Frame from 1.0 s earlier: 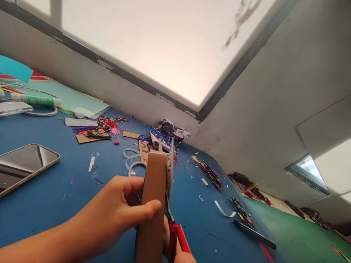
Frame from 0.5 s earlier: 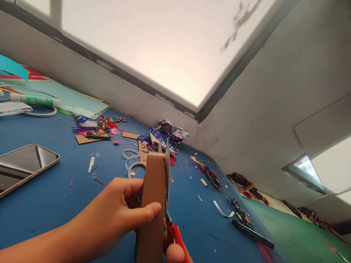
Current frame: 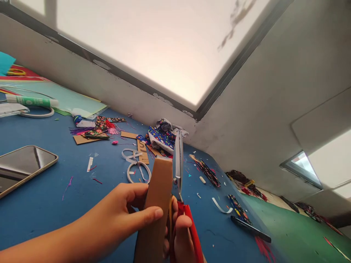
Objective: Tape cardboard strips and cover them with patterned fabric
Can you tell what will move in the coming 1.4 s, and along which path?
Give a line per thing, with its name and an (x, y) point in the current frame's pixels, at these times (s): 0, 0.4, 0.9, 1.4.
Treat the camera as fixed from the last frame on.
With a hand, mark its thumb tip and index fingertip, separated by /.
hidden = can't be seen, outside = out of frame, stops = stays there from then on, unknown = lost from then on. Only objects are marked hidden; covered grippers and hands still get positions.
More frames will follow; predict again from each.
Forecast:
cardboard strip covered in blue patterned fabric: (155, 216) (153, 199) (133, 195) (138, 202)
scissors with red and yellow handles: (179, 201) (164, 195) (153, 206) (154, 207)
left hand: (167, 212)/(177, 207) (161, 192)/(167, 179) (140, 161)/(161, 199) (147, 169)/(161, 211)
right hand: (186, 212)/(159, 207) (158, 201)/(161, 201) (154, 204)/(154, 194) (154, 216)/(155, 199)

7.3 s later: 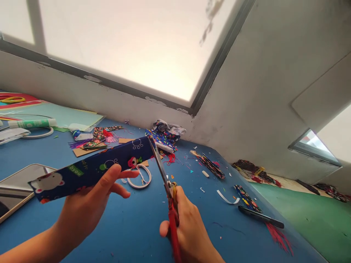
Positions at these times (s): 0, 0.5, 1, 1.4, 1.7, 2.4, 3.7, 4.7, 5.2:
cardboard strip covered in blue patterned fabric: (96, 168) (92, 173) (88, 179) (91, 170) (92, 170) (94, 170) (98, 173) (104, 173) (112, 167)
scissors with red and yellow handles: (169, 191) (168, 188) (166, 185) (166, 186) (168, 186) (166, 184) (167, 183) (169, 180) (167, 187)
right hand: (150, 216)/(167, 201) (149, 210)/(169, 199) (156, 199)/(169, 193) (164, 209)/(166, 196) (160, 207)/(167, 199) (159, 203)/(168, 193) (154, 200)/(169, 193) (168, 196)/(171, 200) (157, 201)/(162, 208)

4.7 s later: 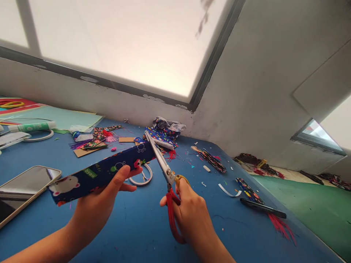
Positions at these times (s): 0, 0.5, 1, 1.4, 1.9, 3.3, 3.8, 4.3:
cardboard strip covered in blue patterned fabric: (104, 172) (111, 165) (102, 164) (120, 164) (131, 172) (138, 180) (141, 177) (132, 182)
scissors with red and yellow handles: (169, 176) (167, 182) (180, 177) (183, 173) (188, 173) (193, 167) (196, 165) (191, 170)
left hand: (128, 166)/(129, 165) (133, 164)/(129, 161) (124, 160)/(121, 163) (136, 165)/(135, 174) (146, 176)/(143, 178) (146, 186)/(145, 182) (139, 191)/(148, 185) (140, 182)/(140, 176)
right hand: (169, 192)/(172, 196) (159, 196)/(164, 204) (177, 189)/(174, 190) (167, 184)/(174, 184) (167, 188)/(178, 186) (177, 175)/(187, 175) (183, 169)/(192, 176) (199, 178)/(182, 187)

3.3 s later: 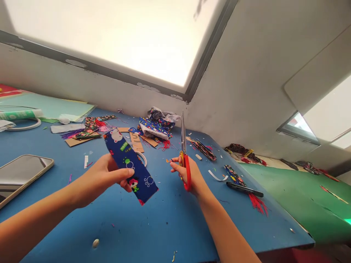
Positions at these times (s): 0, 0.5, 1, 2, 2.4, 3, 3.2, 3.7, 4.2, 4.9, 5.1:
cardboard strip covered in blue patterned fabric: (130, 166) (133, 163) (123, 168) (124, 155) (125, 156) (125, 156) (125, 155) (124, 156) stops
scissors with red and yellow handles: (184, 155) (187, 152) (182, 157) (166, 179) (166, 179) (164, 178) (164, 177) (165, 179) stops
left hand: (138, 171)/(136, 167) (131, 176)/(140, 170) (132, 168)/(132, 163) (129, 151)/(127, 159) (130, 151)/(128, 158) (128, 150)/(128, 157) (129, 151)/(127, 158) (129, 152)/(127, 159) (130, 152)/(128, 159) (132, 154)/(130, 162) (131, 153)/(129, 163)
right hand: (169, 162)/(179, 162) (175, 157)/(183, 163) (188, 163)/(173, 172) (168, 188)/(166, 191) (169, 188)/(165, 192) (171, 188)/(164, 193) (171, 188)/(164, 193) (170, 189)/(163, 192) (162, 188)/(168, 195) (168, 193)/(166, 194) (170, 194)/(164, 195)

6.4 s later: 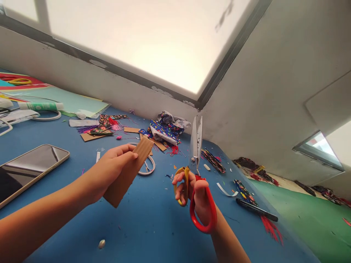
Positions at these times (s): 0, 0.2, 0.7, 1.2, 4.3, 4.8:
cardboard strip covered in blue patterned fabric: (129, 172) (137, 170) (147, 166) (148, 168) (149, 187) (148, 188)
scissors with red and yellow handles: (195, 168) (197, 166) (171, 185) (168, 188) (182, 172) (182, 172)
left hand: (142, 152)/(143, 155) (144, 154)/(145, 150) (148, 156)/(141, 155) (150, 161)/(143, 159) (150, 195)/(152, 184) (151, 191)/(153, 185)
right hand: (206, 183)/(178, 182) (205, 178)/(183, 184) (164, 200)/(161, 192) (160, 192)/(163, 197) unknown

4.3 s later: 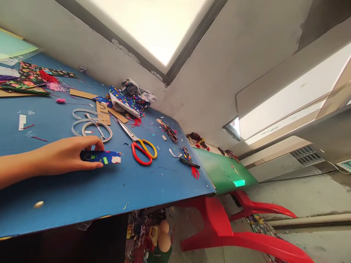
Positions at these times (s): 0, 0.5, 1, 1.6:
cardboard strip covered in blue patterned fabric: (100, 156) (99, 157) (87, 163) (87, 163)
left hand: (99, 162)/(102, 153) (100, 159)/(104, 154) (104, 159)/(106, 151) (98, 150)/(102, 148)

